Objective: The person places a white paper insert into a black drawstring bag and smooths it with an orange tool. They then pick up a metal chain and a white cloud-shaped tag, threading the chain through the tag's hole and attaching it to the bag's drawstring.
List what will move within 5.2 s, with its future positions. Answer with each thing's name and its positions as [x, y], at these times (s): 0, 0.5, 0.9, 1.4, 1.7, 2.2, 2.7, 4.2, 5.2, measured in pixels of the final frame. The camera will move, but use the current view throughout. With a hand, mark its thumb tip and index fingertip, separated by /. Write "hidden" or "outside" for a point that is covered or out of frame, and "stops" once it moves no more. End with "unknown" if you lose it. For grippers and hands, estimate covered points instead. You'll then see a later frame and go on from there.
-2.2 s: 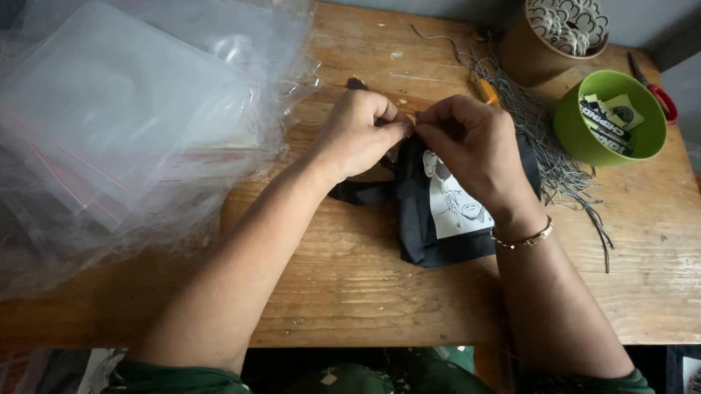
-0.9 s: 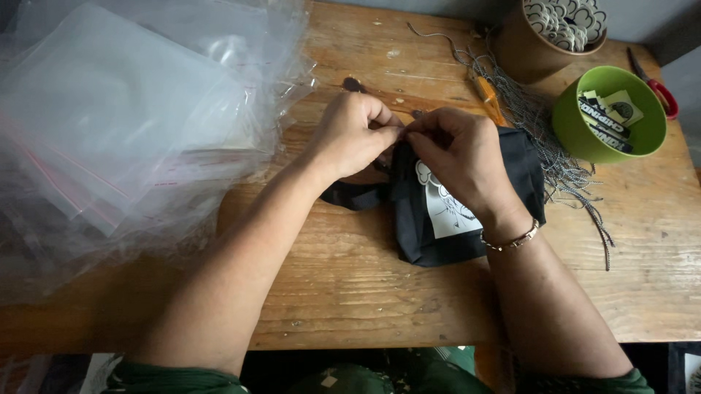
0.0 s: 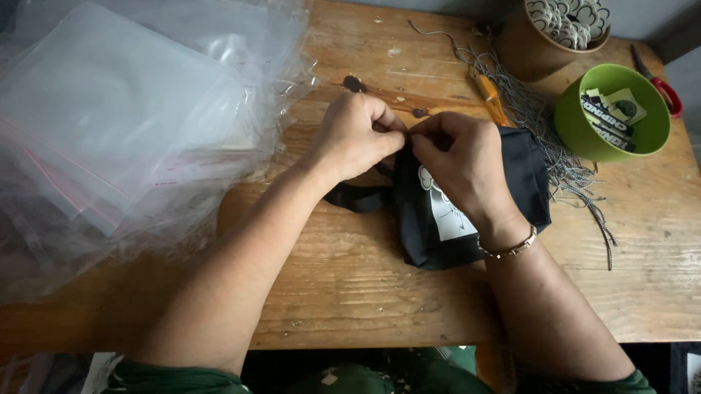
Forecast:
left hand: [405, 137]/[407, 132] [402, 139]/[409, 137] [405, 138]/[410, 135] [401, 150]/[402, 150] [401, 152]/[404, 154] [402, 155]/[407, 154] [401, 153]/[404, 155] [394, 158]/[396, 155] [382, 182]/[385, 174]
right hand: [417, 141]/[413, 134] [417, 139]/[415, 135] [418, 142]/[416, 135] [409, 153]/[410, 146] [407, 153]/[408, 146] [406, 155]/[410, 148] [403, 157]/[409, 149] [409, 153]/[405, 147] [407, 151]/[407, 147]

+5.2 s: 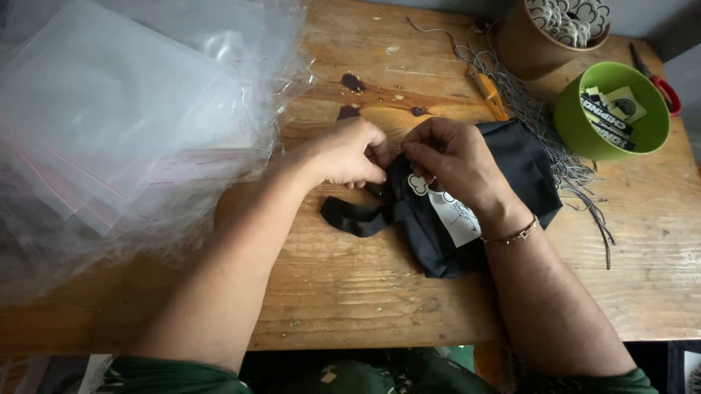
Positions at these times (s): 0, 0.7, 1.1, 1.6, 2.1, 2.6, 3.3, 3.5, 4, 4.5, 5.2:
white cloud-shaped tag: [424, 184] [419, 185] [416, 181] [414, 180] [412, 180] [414, 183] [418, 185] [423, 187] [438, 188] [433, 189] [429, 187]
left hand: [381, 181]/[384, 173] [378, 165]/[380, 167] [382, 164]/[387, 154] [377, 155]/[385, 149] [379, 161]/[379, 151] [386, 155]/[381, 150] [387, 157]/[392, 150] [390, 157]/[394, 150] [399, 157]/[401, 151] [396, 165]/[396, 156] [399, 162]/[394, 155]
right hand: [406, 150]/[406, 146] [402, 157]/[400, 152] [394, 150]/[393, 143] [390, 153]/[390, 148] [390, 154]/[392, 145] [394, 155]/[391, 148] [397, 156]/[395, 150] [401, 156]/[400, 150] [405, 162]/[409, 152] [402, 157]/[408, 153] [405, 161]/[412, 163]

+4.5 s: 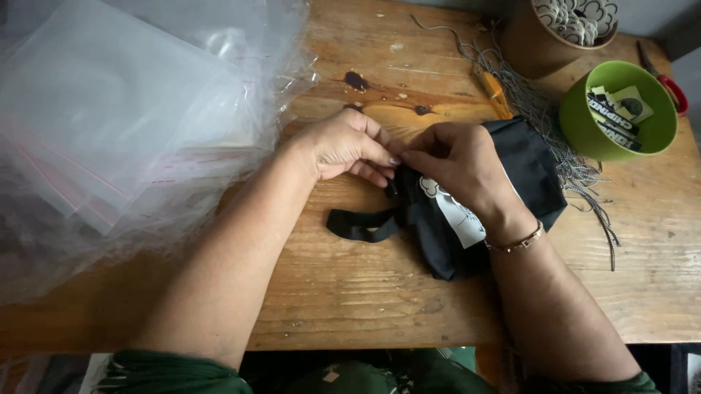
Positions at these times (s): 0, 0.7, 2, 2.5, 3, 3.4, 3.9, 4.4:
white cloud-shaped tag: [435, 188] [431, 187] [430, 192] [415, 174] [420, 186] stops
small metal chain: [398, 161] [399, 157] [397, 172] [397, 161] [398, 151] [400, 138] [407, 135] [407, 131]
left hand: [398, 164]/[398, 155] [401, 161]/[396, 154] [394, 166]/[392, 172] [397, 131]/[385, 147] [404, 118]/[405, 126] [398, 122]/[403, 126] [408, 127]/[406, 128] [406, 125]/[408, 125]
right hand: [404, 157]/[411, 152] [407, 160]/[415, 162] [405, 172]/[404, 165] [419, 166]/[405, 157] [410, 161]/[407, 150] [410, 142]/[404, 136] [397, 139]/[399, 147] [400, 142]/[401, 146]

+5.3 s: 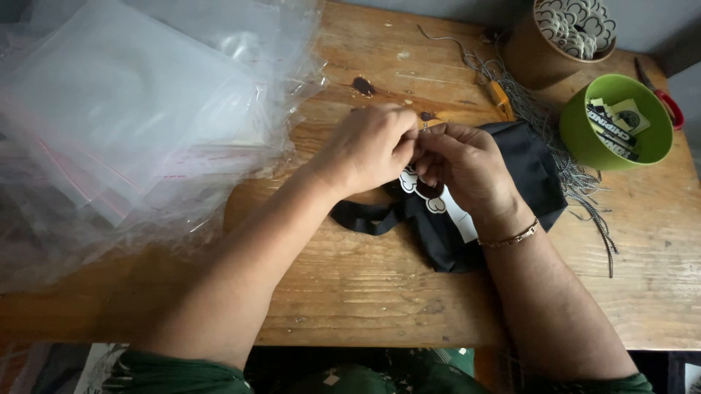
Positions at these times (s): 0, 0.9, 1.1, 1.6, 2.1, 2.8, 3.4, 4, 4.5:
small metal chain: [424, 130] [406, 147] [406, 148] [407, 144] [413, 145] [420, 152] [419, 145] [417, 146] [414, 151]
left hand: [412, 137]/[405, 146] [399, 145]/[408, 143] [405, 148]/[408, 146] [403, 138]/[403, 138] [412, 142]/[409, 143] [423, 146]/[416, 147] [422, 143]/[415, 144] [416, 148]/[412, 147] [418, 157]/[410, 154]
right hand: [420, 138]/[417, 144] [406, 142]/[409, 143] [410, 149]/[410, 145] [416, 159]/[417, 151] [419, 141]/[423, 134] [410, 159]/[413, 156] [422, 140]/[419, 142] [422, 141]/[423, 132] [419, 149]/[412, 146]

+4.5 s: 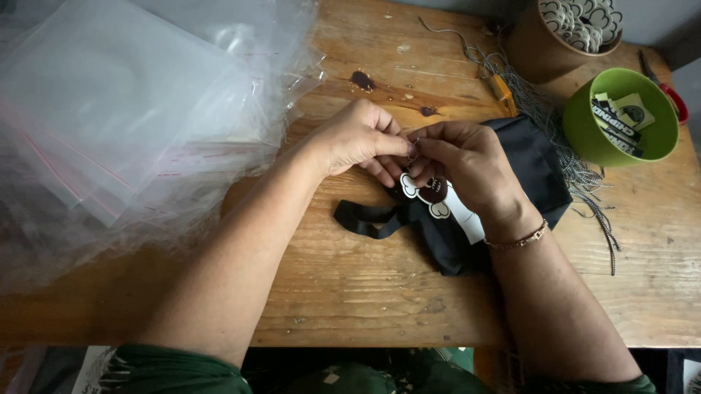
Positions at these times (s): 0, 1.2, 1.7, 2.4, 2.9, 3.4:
small metal chain: [414, 148] [417, 151] [415, 149] [416, 138] [419, 132] [424, 134]
left hand: [418, 153]/[409, 150] [415, 153]/[416, 145] [415, 164]/[414, 149] [417, 154]/[413, 143] [412, 131]/[412, 129] [420, 133]/[412, 133]
right hand: [419, 145]/[412, 143] [420, 148]/[422, 142] [416, 142]/[419, 140] [416, 146]/[417, 143] [425, 141]/[427, 140] [420, 138]/[428, 137]

